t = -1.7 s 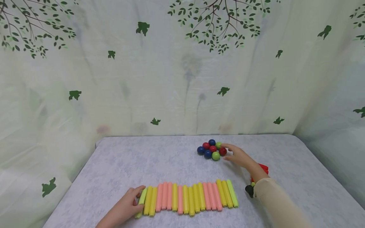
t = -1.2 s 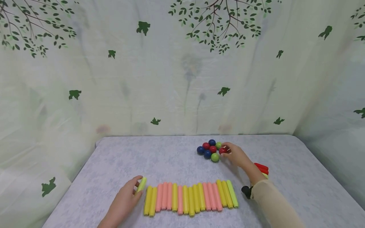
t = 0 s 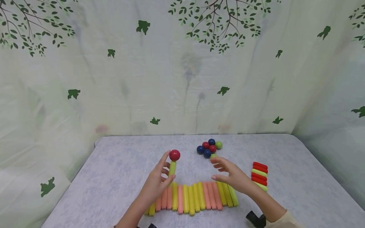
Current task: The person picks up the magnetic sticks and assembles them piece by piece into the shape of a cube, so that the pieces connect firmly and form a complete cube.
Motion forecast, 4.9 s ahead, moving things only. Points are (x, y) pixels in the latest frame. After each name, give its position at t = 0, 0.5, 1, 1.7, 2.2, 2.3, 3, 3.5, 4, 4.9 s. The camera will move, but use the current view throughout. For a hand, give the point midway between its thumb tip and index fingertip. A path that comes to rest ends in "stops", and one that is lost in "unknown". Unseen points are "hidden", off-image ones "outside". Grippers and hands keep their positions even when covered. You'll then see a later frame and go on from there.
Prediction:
long light green magnetic stick: (172, 171) (173, 173) (173, 175) (179, 180) (174, 187) (173, 187) (170, 185) stops
red magnetic ball: (175, 155) (174, 155) (173, 156) (178, 161) (172, 166) (170, 165) (168, 164) (168, 164) (166, 163) (165, 163)
long light green magnetic stick: (233, 196) (232, 187) (215, 165) (197, 159) (193, 163) (190, 161) (188, 160) (187, 160) (186, 159) (185, 158)
green magnetic ball: (214, 156) (214, 156) (214, 156) hidden hidden hidden (215, 158) (207, 155) (205, 154) (204, 153)
long yellow magnetic stick: (228, 194) (228, 194) (228, 194) (228, 194) (228, 194) (228, 194) (228, 194) (228, 194) (228, 194) (215, 172)
right hand: (204, 168) (226, 189) (209, 166) (191, 160) (190, 160) (195, 154) (207, 158) (202, 155) (212, 173) (206, 168)

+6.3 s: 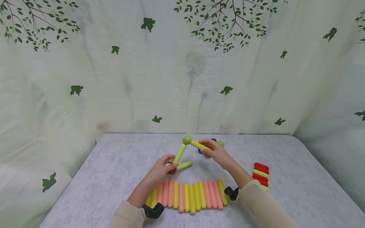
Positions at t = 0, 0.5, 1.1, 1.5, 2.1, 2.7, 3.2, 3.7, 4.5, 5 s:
long light green magnetic stick: (180, 154) (178, 152) (175, 156) (175, 156) (174, 157) (171, 155) (172, 156) stops
green magnetic ball: (186, 140) (183, 139) (181, 139) (179, 139) (176, 139) (170, 139) (173, 145) stops
long yellow magnetic stick: (201, 146) (196, 144) (194, 143) (191, 148) (190, 146) (184, 141) (186, 145) stops
blue magnetic ball: (200, 151) (200, 151) (200, 151) (200, 151) (202, 149) (197, 143) (198, 146) (200, 149) stops
blue magnetic ball: (207, 155) (207, 155) (207, 155) (207, 155) (207, 155) (207, 155) (207, 155) (205, 157) (203, 164) (203, 169)
left hand: (172, 161) (171, 158) (180, 139) (178, 138) (175, 138) (167, 140) (169, 150) (176, 159) (179, 168) (178, 169)
right hand: (194, 146) (191, 144) (190, 143) (202, 146) (197, 150) (191, 142) (191, 146) (197, 153) (196, 164) (211, 182)

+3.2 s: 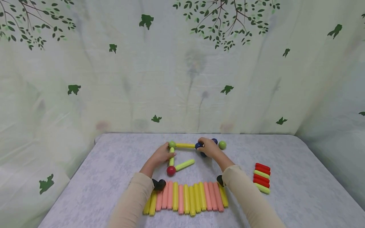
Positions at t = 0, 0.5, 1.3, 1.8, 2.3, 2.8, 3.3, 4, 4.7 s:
long light green magnetic stick: (185, 165) (187, 165) (188, 168) (188, 170) (188, 170) (188, 172) (187, 173) (196, 171) (197, 171)
red magnetic ball: (171, 171) (172, 172) hidden hidden (173, 172) (173, 173) (173, 172) (180, 171) (181, 172)
long light green magnetic stick: (172, 157) (173, 156) (173, 156) (173, 156) (173, 156) (173, 158) (173, 158) (179, 158) (180, 160)
long yellow magnetic stick: (185, 146) (187, 148) (187, 148) (187, 148) (187, 148) (187, 148) (187, 147) (192, 146) (194, 146)
blue magnetic ball: (198, 146) (200, 150) (200, 150) (200, 150) (200, 150) (200, 150) (201, 149) (205, 147) (206, 146)
blue magnetic ball: (204, 154) (205, 158) (203, 165) (203, 170) (203, 170) (203, 173) (203, 175) (212, 171) (212, 171)
long yellow magnetic stick: (224, 196) (224, 196) (224, 196) (223, 195) (220, 173) (205, 157) (203, 161) (208, 158) (208, 156)
left hand: (169, 150) (176, 159) (178, 169) (178, 169) (168, 162) (169, 163) (169, 163) (176, 165) (148, 176)
right hand: (191, 146) (197, 153) (196, 164) (211, 183) (210, 164) (199, 148) (197, 151) (203, 148) (239, 172)

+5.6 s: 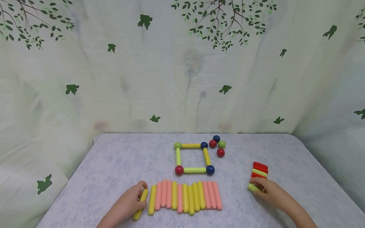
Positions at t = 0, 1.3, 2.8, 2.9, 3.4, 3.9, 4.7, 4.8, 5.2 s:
long yellow magnetic stick: (141, 204) (185, 151) (189, 149) (190, 150) (189, 152) stops
short light green magnetic stick: (254, 188) (205, 161) (202, 162) stops
left hand: (142, 196) (176, 146) (178, 157) (178, 158) (178, 158) (178, 159) (177, 161) (175, 160) (154, 171)
right hand: (245, 189) (198, 160) (188, 153) (188, 153) (187, 155) (187, 156) (202, 153) (204, 151) (214, 153)

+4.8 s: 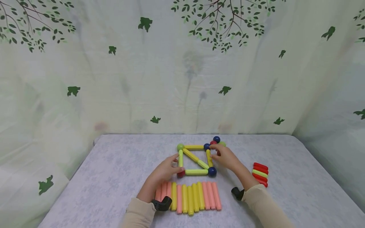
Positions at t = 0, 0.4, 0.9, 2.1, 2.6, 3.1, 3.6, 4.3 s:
long yellow magnetic stick: hidden (150, 201) (146, 205) (181, 160) (181, 162) stops
red magnetic ball: (221, 154) (221, 154) (222, 156) (199, 146) (181, 149) stops
long pink magnetic stick: (217, 196) (217, 196) (217, 196) (217, 196) (217, 196) (217, 196) (217, 197) (219, 173)
left hand: (176, 160) (154, 172) (149, 196) (177, 155) (176, 151) stops
right hand: (204, 152) (214, 154) (214, 155) (192, 146) (176, 148) (187, 155) (210, 193) (214, 173)

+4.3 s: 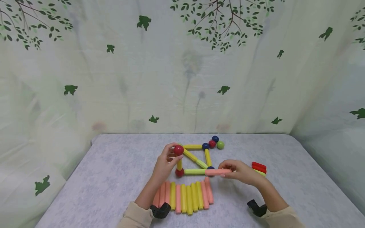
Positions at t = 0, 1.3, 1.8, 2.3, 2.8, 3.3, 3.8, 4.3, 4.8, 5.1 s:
long pink magnetic stick: (218, 172) (196, 147) (197, 147) (197, 147) (197, 146) (196, 146) (197, 147) stops
green magnetic ball: (220, 145) hidden (221, 145) (217, 143) (213, 145) (214, 145) (214, 146) (214, 147) (214, 148) (214, 150)
long pink magnetic stick: (209, 191) (209, 191) (209, 191) (209, 191) (209, 191) (209, 191) (214, 194) (215, 161) stops
left hand: (175, 150) (183, 149) (183, 148) (183, 148) (182, 148) (183, 148) (183, 148) (183, 148) (180, 147) (176, 148)
right hand: (213, 173) (199, 144) (213, 144) (210, 141) (208, 143) (204, 173) (201, 186) (208, 158) stops

